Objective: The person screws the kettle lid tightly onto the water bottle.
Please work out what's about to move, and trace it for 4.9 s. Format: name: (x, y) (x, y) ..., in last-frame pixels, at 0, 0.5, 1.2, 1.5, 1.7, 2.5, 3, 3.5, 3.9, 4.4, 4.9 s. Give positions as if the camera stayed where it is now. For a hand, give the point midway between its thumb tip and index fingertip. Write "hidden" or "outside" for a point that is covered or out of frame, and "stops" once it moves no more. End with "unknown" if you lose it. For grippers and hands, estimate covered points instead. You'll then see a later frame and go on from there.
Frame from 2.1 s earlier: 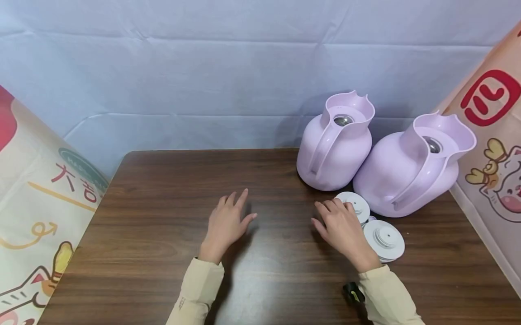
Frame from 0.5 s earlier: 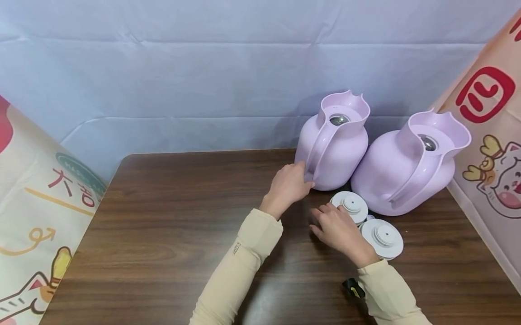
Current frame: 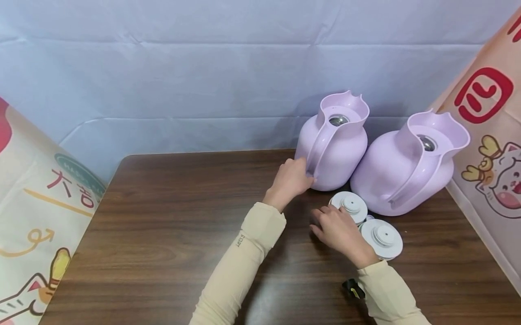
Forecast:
lilac thermos kettle: (332, 145) (332, 146) (330, 147) (327, 149) (324, 153) (312, 165) (306, 171) (296, 175) (289, 178) (277, 181) (268, 181)
left hand: (316, 175) (316, 175) (314, 177) (311, 183) (308, 186) (298, 206) (298, 215) (291, 222) (284, 226) (273, 230) (265, 229)
right hand: (319, 222) (320, 222) (321, 220) (323, 218) (326, 216) (343, 197) (340, 190) (332, 191) (325, 192) (314, 194) (305, 193)

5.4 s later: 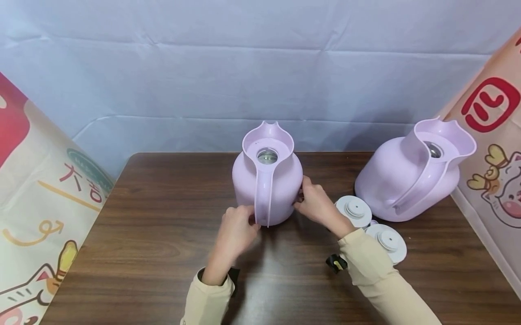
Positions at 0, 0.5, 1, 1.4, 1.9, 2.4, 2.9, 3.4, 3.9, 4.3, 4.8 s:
lilac and white kettle lid: (353, 212) (353, 212) (353, 212) (353, 212) (353, 212) (349, 212) (348, 212) (347, 213) (345, 213) (343, 212) (342, 208)
right hand: (304, 192) (301, 191) (300, 190) (315, 191) (338, 200) (346, 208) (349, 211) (351, 212) (348, 211) stops

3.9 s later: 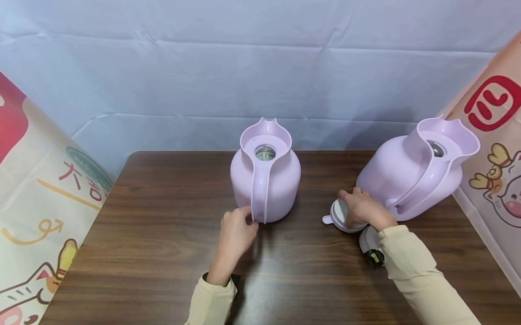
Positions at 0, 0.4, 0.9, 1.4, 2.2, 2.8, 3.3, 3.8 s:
lilac and white kettle lid: (348, 214) (346, 212) (344, 208) (342, 201) (340, 187) (340, 173) (340, 160) (336, 141)
right hand: (349, 211) (350, 211) (351, 207) (349, 200) (350, 184) (351, 172) (351, 158) (345, 139)

